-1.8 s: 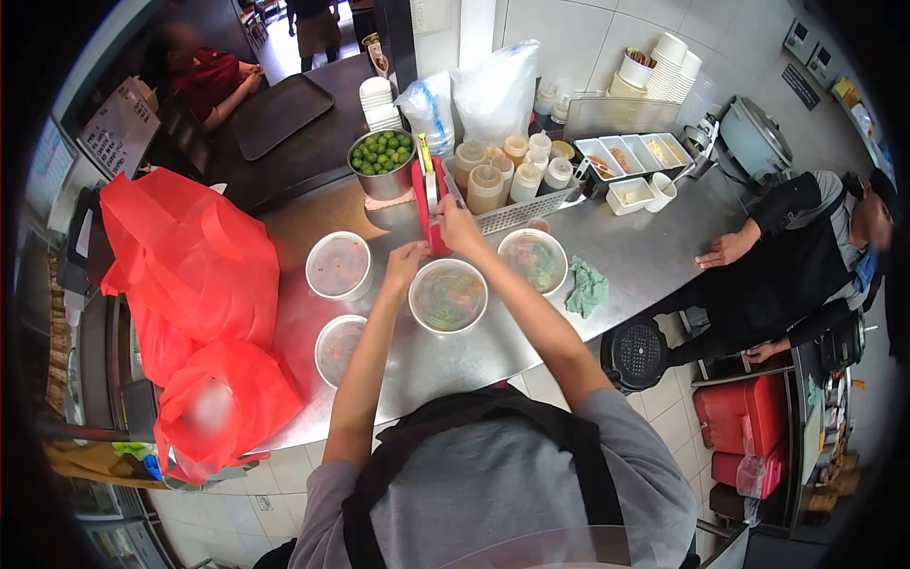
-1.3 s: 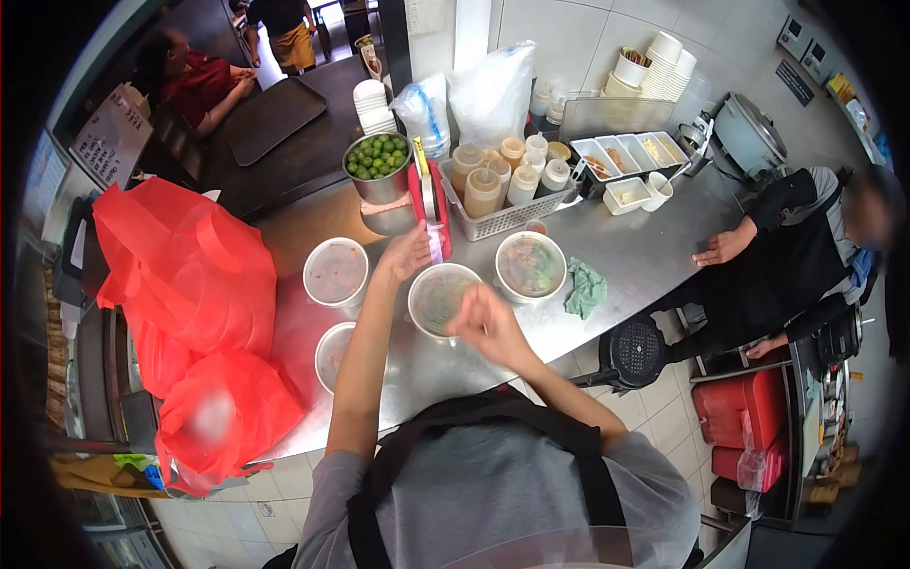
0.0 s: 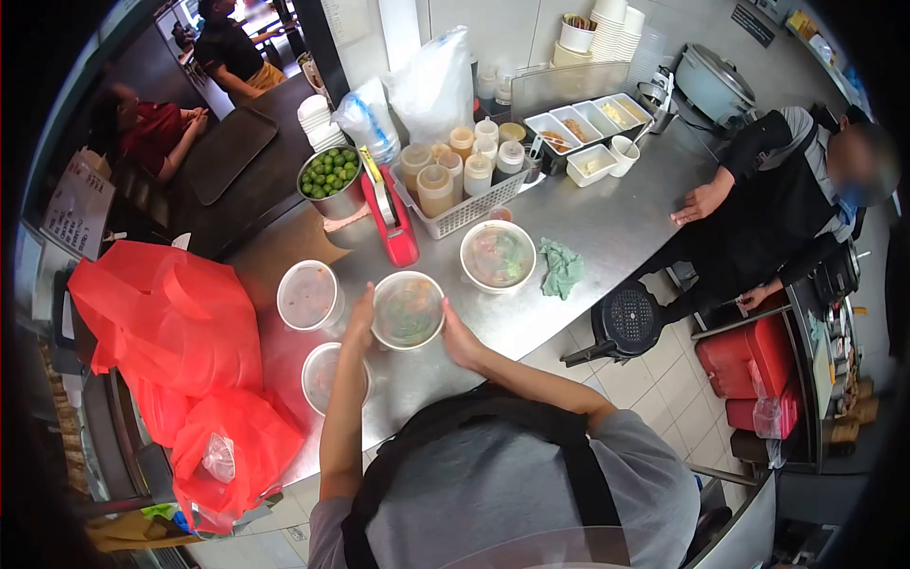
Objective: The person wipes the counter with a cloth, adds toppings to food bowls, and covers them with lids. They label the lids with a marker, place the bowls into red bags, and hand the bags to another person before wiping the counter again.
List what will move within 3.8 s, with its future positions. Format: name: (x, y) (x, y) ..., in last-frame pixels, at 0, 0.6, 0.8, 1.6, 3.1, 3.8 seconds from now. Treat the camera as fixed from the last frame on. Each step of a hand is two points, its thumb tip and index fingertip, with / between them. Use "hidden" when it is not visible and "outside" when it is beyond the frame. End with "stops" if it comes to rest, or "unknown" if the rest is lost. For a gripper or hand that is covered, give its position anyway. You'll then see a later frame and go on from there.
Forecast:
lidded white bowl of food with greens: (407, 310) (381, 316) stops
left hand: (370, 281)/(384, 293) (371, 227)/(400, 240) (385, 229)/(400, 242) (455, 244)/(440, 236) (383, 230)/(396, 240) (260, 279)/(250, 281)
right hand: (446, 299)/(427, 300) (391, 245)/(404, 224) (428, 351)/(436, 327) (541, 267)/(537, 270) (430, 339)/(441, 329) (357, 278)/(354, 280)

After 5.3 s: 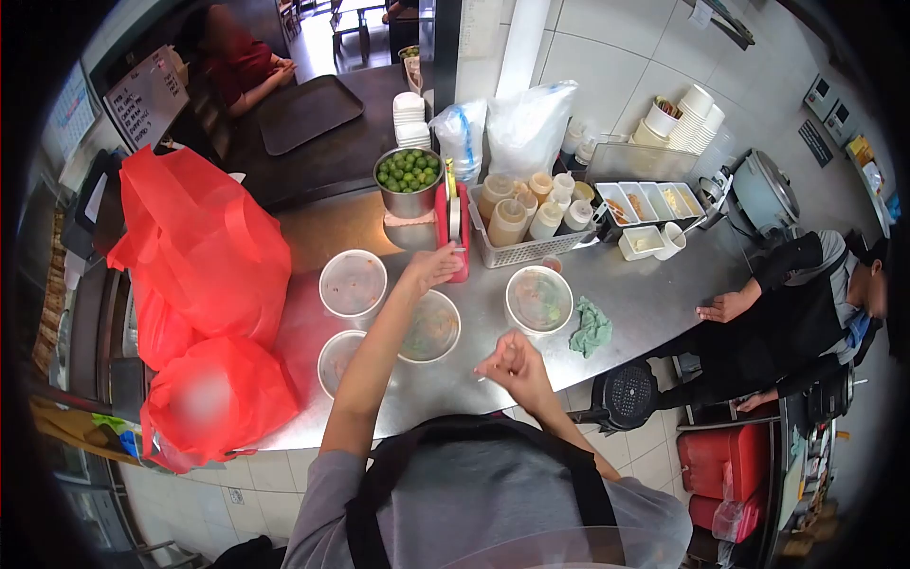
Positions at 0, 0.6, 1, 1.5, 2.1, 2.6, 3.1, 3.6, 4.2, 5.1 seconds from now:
lidded white bowl of reddish food: (343, 364) (343, 364) (356, 367) (371, 380) stops
yellow marker: (451, 179) (451, 179) (451, 179) (451, 179) (400, 215) (405, 247) (401, 286) (354, 253) (352, 257) (359, 250)
black marker cap: hidden hidden hidden hidden (387, 250) (384, 320) (304, 309) (310, 305) stops
left hand: (454, 245)/(457, 260) (334, 280)/(326, 273) (332, 360)/(324, 356) (338, 390)/(335, 381) (348, 298)/(342, 286) (391, 332)/(386, 340) (327, 314)/(313, 312) (341, 306)/(319, 306) stops
right hand: (482, 367)/(497, 353) (449, 391)/(442, 389) (387, 379)/(382, 378) (433, 371)/(422, 370) (401, 189)/(403, 191) (397, 247)/(388, 248) (409, 284)/(397, 273) (349, 232)/(331, 249) (333, 275)/(346, 272) (343, 267)/(352, 264)

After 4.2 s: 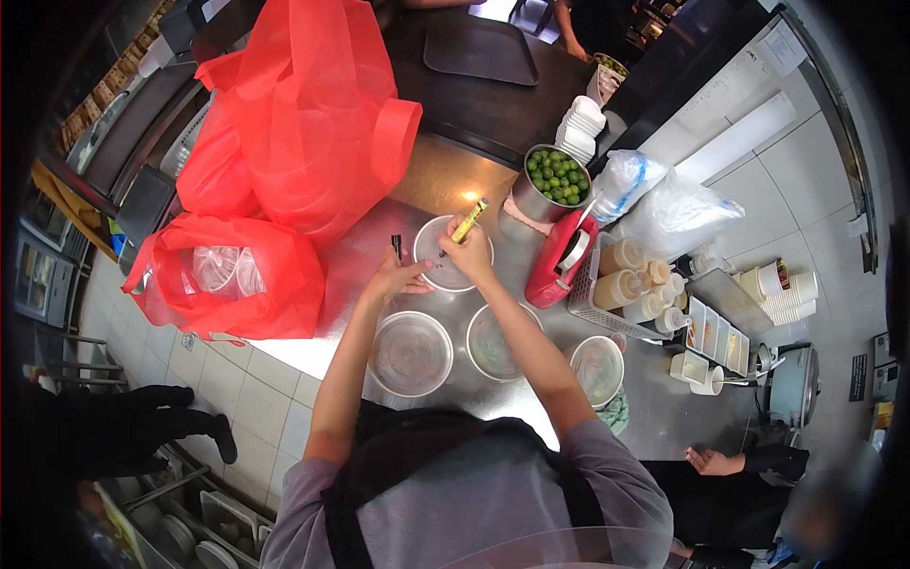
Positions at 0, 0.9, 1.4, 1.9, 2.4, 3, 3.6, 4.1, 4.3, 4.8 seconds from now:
yellow marker: (465, 226) (474, 223) (477, 220) (479, 219) (484, 216) (489, 215) (515, 219) (422, 334) (413, 339) (414, 335)
black marker cap: (397, 246) (398, 246) (398, 247) (398, 248) (398, 247) (398, 246) (387, 283) (354, 320) stops
left hand: (431, 262)/(406, 255) (431, 263)/(407, 254) (430, 263)/(408, 256) (430, 263)/(406, 256) (431, 262)/(410, 259) (431, 263)/(408, 256) (409, 306)/(398, 288) (380, 326)/(367, 321) stops
right hand: (439, 234)/(453, 239) (451, 230)/(462, 234) (453, 229)/(464, 234) (457, 226)/(467, 231) (461, 223)/(469, 226) (467, 223)/(477, 226) (488, 212)/(493, 222) (391, 345)/(408, 348) stops

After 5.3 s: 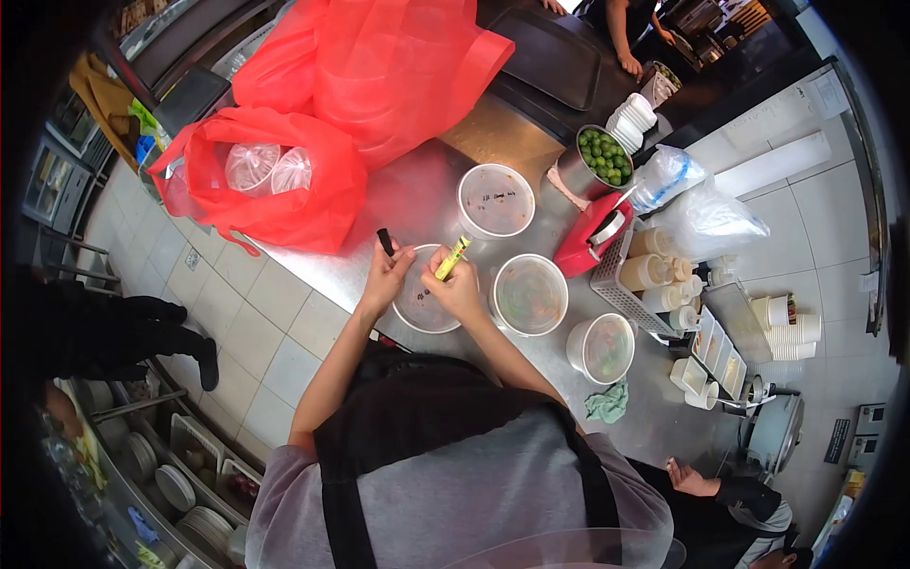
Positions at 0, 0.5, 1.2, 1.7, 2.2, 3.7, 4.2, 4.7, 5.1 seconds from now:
yellow marker: (449, 262) (450, 260) (454, 259) (465, 251) (462, 252) (596, 325) (577, 323) (565, 319) (567, 319)
black marker cap: (385, 242) (385, 242) (386, 242) (385, 242) (385, 241) (504, 360) stops
left hand: (412, 253)/(398, 244) (411, 253)/(398, 245) (412, 252)/(398, 244) (411, 252)/(398, 244) (411, 253)/(398, 244) (498, 351)/(507, 348) (499, 356)/(517, 358) stops
right hand: (426, 267)/(441, 275) (428, 265)/(442, 271) (433, 264)/(446, 270) (438, 259)/(452, 265) (441, 257)/(452, 262) (582, 303)/(575, 312) (553, 306)/(559, 319) (539, 307)/(546, 320) (544, 307)/(550, 320)

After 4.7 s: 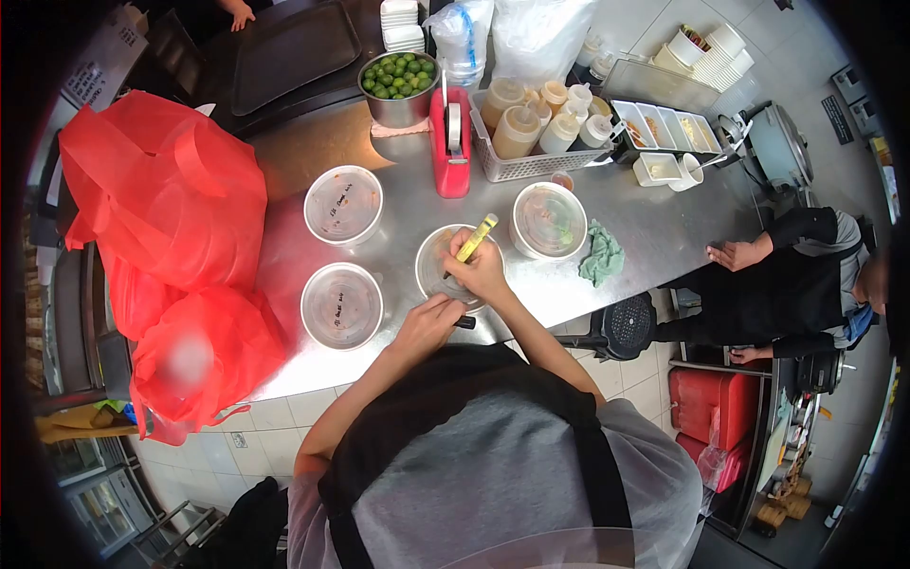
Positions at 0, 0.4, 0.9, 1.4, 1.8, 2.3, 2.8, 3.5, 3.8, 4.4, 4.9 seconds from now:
yellow marker: (473, 242) (474, 240) (477, 237) (482, 232) (481, 232) (481, 233) (487, 230) (490, 228) (488, 230) (488, 225) (496, 224)
right hand: (443, 254)/(458, 259) (445, 251)/(460, 256) (448, 247)/(464, 254) (453, 244)/(464, 250) (455, 243)/(467, 249) (458, 242)/(469, 247) (460, 240)/(472, 246) (464, 237)/(476, 243) (463, 240)/(475, 244) (464, 237)/(475, 240) (472, 233)/(480, 235)

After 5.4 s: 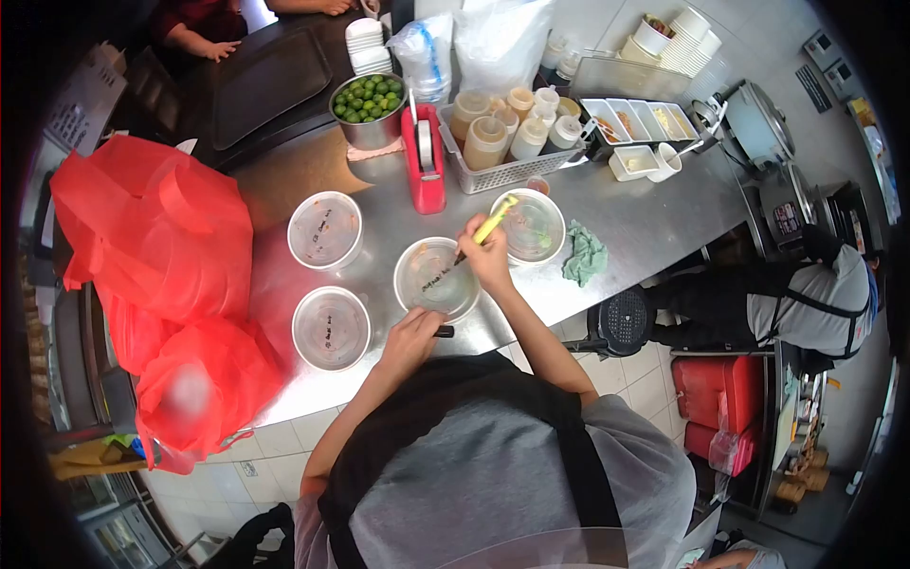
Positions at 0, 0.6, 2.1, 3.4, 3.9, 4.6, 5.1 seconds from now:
lidded white bowl of food with greens: (529, 226) (527, 227) (510, 270) stops
yellow marker: (488, 228) (619, 247) (541, 245) (547, 240) (549, 239) stops
black marker cap: (444, 331) (518, 275) (525, 328) stops
left hand: (433, 335)/(444, 320) (505, 270)/(511, 264) (514, 322)/(514, 321) stops
right hand: (460, 234)/(468, 236) (611, 229)/(614, 240) (514, 249)/(526, 256) (521, 245)/(531, 251) (522, 243)/(533, 249) (526, 242)/(534, 248) (529, 238)/(538, 245)

